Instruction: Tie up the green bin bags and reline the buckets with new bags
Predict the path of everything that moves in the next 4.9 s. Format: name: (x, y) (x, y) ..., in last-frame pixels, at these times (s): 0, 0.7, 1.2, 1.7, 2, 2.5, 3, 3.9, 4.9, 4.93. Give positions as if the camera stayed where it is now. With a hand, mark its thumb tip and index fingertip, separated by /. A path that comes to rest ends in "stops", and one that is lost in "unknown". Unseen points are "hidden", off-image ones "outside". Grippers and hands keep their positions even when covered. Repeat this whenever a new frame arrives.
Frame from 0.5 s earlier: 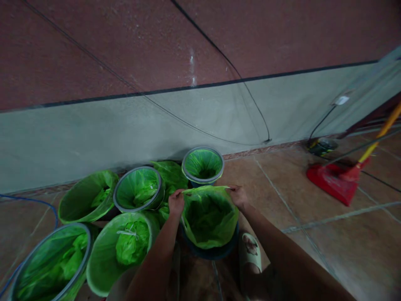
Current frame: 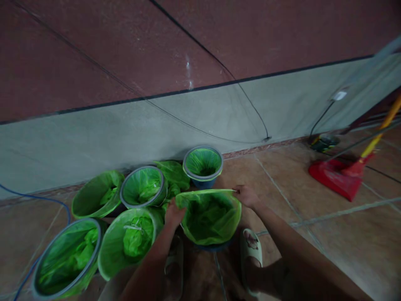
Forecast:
filled green bin bag with white drawstring: (209, 217) (211, 224) (203, 225) (208, 221) (208, 223) (209, 224) (209, 222) (207, 222) (206, 216) (206, 216)
left hand: (184, 205)/(177, 197) (178, 205)/(182, 206) (200, 195)/(203, 189) (205, 200)/(211, 202) (207, 202)/(212, 209) (216, 209)/(216, 215) (215, 203)/(218, 212) (207, 199)/(213, 197) (194, 200)/(197, 206) (194, 200)/(196, 206)
right hand: (234, 194)/(232, 196) (228, 181)/(225, 182) (195, 211)/(195, 205) unknown

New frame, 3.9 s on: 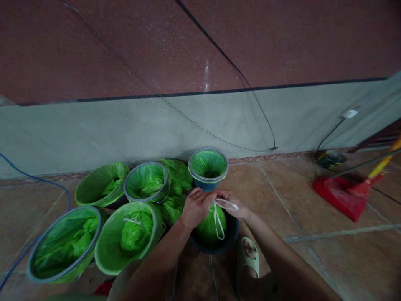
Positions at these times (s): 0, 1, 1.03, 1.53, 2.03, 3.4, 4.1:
left hand: (213, 199)/(218, 197) (197, 199)/(200, 206) (197, 199)/(199, 206) (214, 201)/(211, 202) (212, 199)/(212, 203) (210, 205)/(216, 205) (204, 209)/(204, 211)

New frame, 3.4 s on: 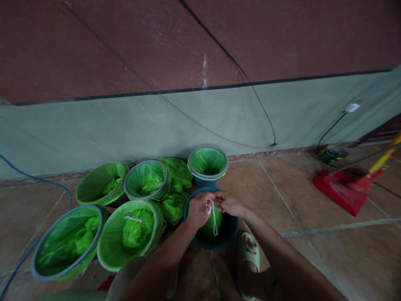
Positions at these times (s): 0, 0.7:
left hand: (210, 202)/(215, 202) (204, 206)/(204, 208)

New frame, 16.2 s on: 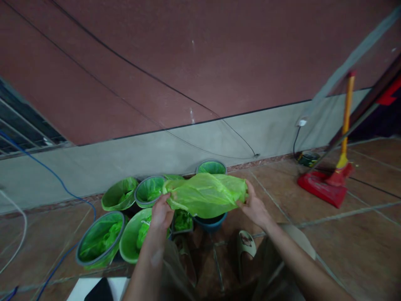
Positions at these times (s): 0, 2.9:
empty green bin bag: (207, 195) (228, 218)
left hand: (171, 193)/(171, 191) (190, 216)/(194, 211)
right hand: (237, 201)/(244, 179) (253, 210)/(253, 210)

